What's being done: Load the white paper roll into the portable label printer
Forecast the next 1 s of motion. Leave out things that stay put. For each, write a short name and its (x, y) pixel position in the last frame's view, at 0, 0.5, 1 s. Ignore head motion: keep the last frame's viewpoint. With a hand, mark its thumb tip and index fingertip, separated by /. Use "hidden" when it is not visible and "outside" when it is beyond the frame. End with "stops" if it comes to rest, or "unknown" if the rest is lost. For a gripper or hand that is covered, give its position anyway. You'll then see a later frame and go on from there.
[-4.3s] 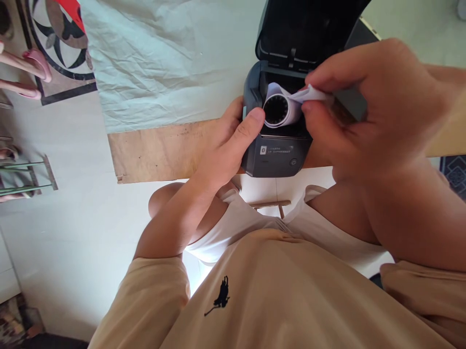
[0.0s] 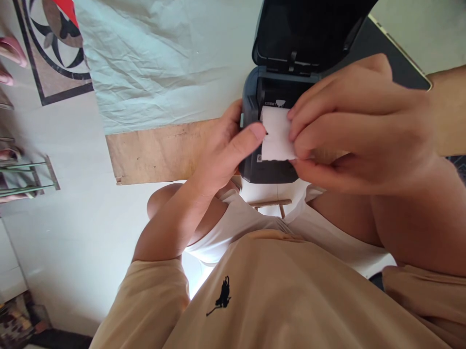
white paper roll: (280, 133) (280, 146) (279, 160)

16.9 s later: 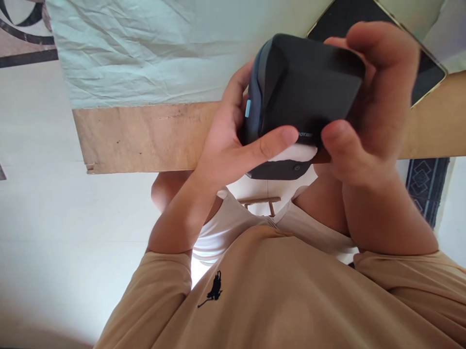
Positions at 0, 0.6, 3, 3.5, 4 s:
white paper roll: (295, 153) (287, 148) hidden hidden (377, 108)
left hand: (288, 133)/(285, 76) (278, 112)/(287, 77) (272, 56)/(278, 95) outside/(307, 16) (268, 84)/(282, 97)
right hand: (321, 132)/(336, 40) (309, 130)/(331, 43) unknown

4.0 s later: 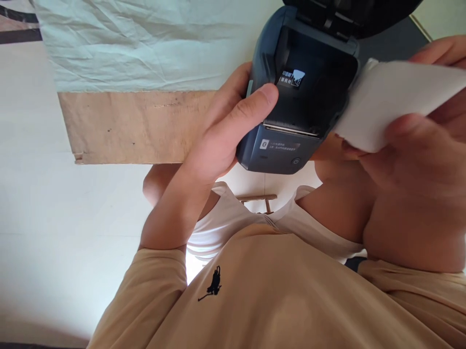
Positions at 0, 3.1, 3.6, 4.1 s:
white paper roll: (390, 102) hidden (294, 145) (287, 145)

